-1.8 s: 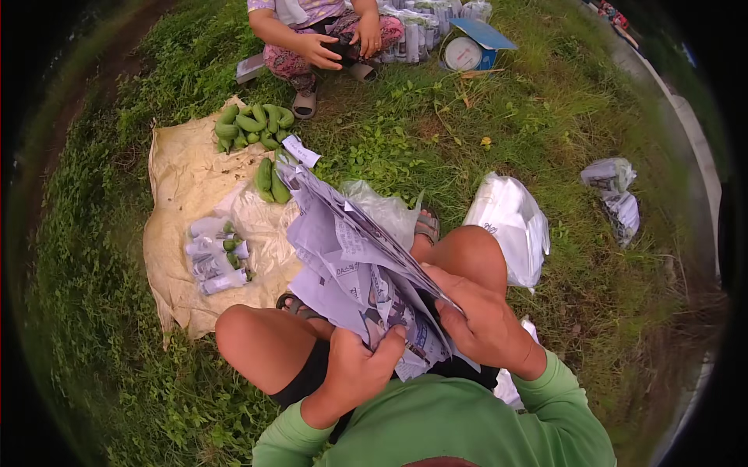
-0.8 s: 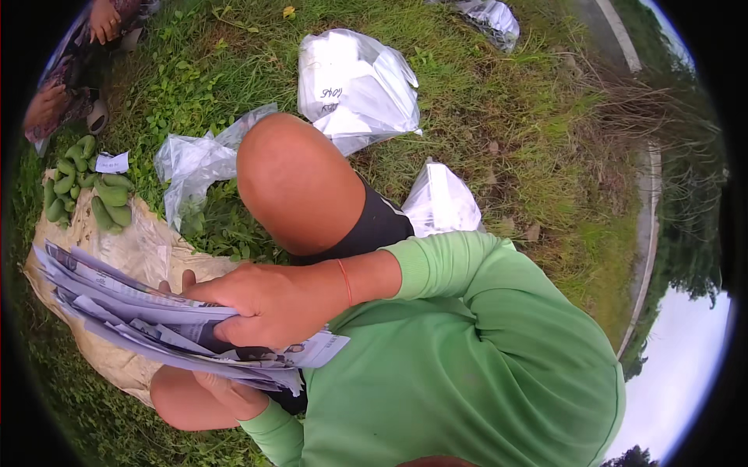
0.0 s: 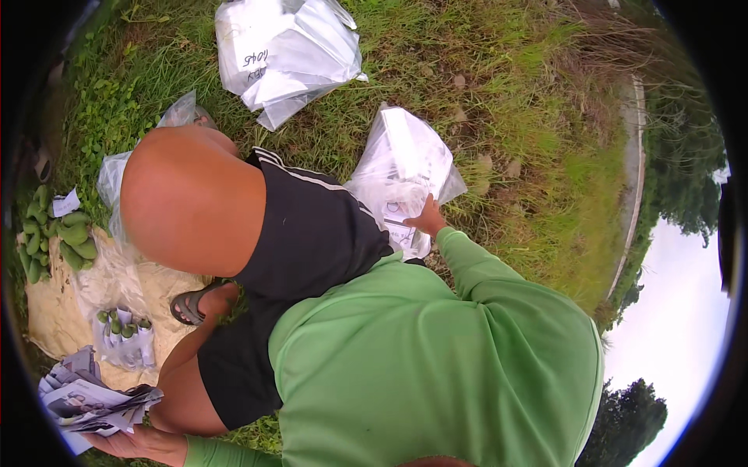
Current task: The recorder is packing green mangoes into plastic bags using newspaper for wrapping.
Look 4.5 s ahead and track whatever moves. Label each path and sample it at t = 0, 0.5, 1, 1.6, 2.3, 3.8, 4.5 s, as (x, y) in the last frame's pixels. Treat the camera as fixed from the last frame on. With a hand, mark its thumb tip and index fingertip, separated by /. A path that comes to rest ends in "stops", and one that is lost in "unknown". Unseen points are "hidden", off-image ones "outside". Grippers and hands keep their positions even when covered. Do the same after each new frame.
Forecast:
stack of newspaper sheets: (93, 399) (78, 357) (74, 353) (65, 364) (67, 351) (94, 366) hidden
translucent white plastic bag: (403, 177) (402, 177) (414, 181) (410, 157) (449, 158) (100, 97) (49, 203)
left hand: (77, 421)/(70, 400) (68, 385)/(67, 363) (73, 392)/(67, 366) (70, 391)/(59, 365) (68, 371)/(62, 352) (97, 388)/(91, 370) unknown
right hand: (406, 225)/(431, 194) (422, 179)/(417, 182) (480, 182)/(476, 190) (426, 106)/(412, 100) (532, 102)/(520, 103) (126, 1)/(115, 7) unknown

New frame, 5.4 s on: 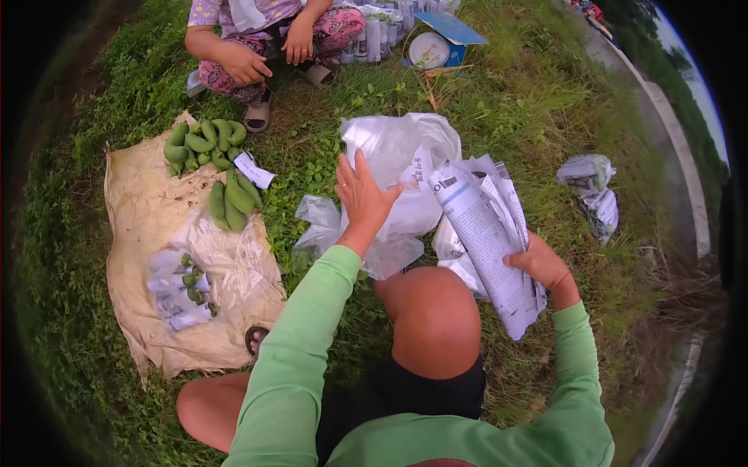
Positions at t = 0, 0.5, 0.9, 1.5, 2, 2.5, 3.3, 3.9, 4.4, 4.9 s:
stack of newspaper sheets: (491, 239) (441, 246) (384, 188) hidden hidden hidden hidden hidden hidden hidden
translucent white plastic bag: (403, 169) (397, 179) (389, 192) stops
left hand: (392, 187)/(356, 153) (405, 224)/(410, 211) (363, 273)/(370, 263) (286, 286)/(293, 265) (265, 338)/(259, 299) (246, 344)/(238, 310) (239, 354)/(231, 317) (235, 357)/(222, 321) stops
right hand: (508, 261)/(500, 230) (419, 215)/(410, 205) (397, 184)/(395, 175) (437, 269)/(434, 259) (295, 240)/(283, 219) (292, 283)/(282, 266) (302, 328)/(294, 317) (297, 335)/(289, 323) stops

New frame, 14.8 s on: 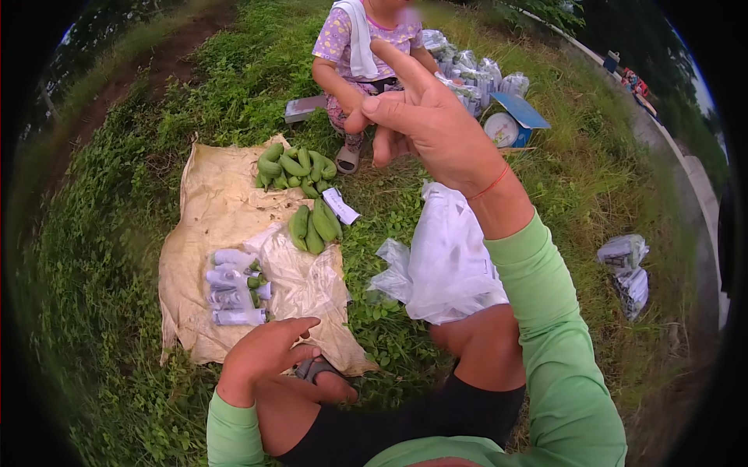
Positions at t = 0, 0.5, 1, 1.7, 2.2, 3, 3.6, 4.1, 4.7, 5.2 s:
right hand: (375, 112)/(374, 61) (350, 261)/(338, 258) (352, 313)/(339, 311) (332, 250)/(313, 239) (361, 74)/(377, 35) (344, 82)/(354, 41) (335, 256)/(322, 216) (347, 263)/(329, 248) (367, 280)/(368, 290) (418, 368)/(427, 364)

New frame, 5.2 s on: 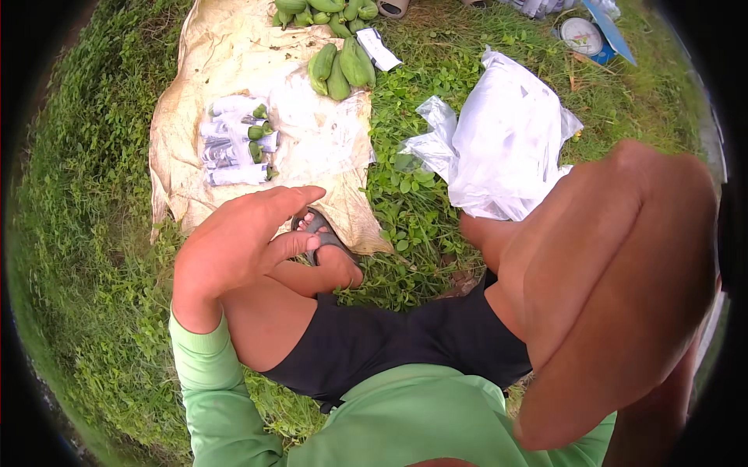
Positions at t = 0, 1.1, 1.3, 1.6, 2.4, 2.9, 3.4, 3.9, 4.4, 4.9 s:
left hand: (312, 242)/(316, 193) (328, 259)/(332, 213) (295, 234)/(291, 185) (301, 233)/(299, 189) (311, 229)/(312, 186) (311, 231)/(312, 188) (310, 231)/(310, 187) (276, 205)/(280, 171) (278, 208)/(277, 171) (273, 204)/(276, 163)
right hand: (529, 409)/(528, 372) (395, 194)/(383, 159) (389, 189)/(378, 154) (387, 190)/(379, 158) (396, 180)/(386, 148) (400, 175)/(389, 146) (396, 174)/(387, 149) (373, 173)/(364, 145) (362, 176)/(354, 151) (365, 165)/(358, 142)

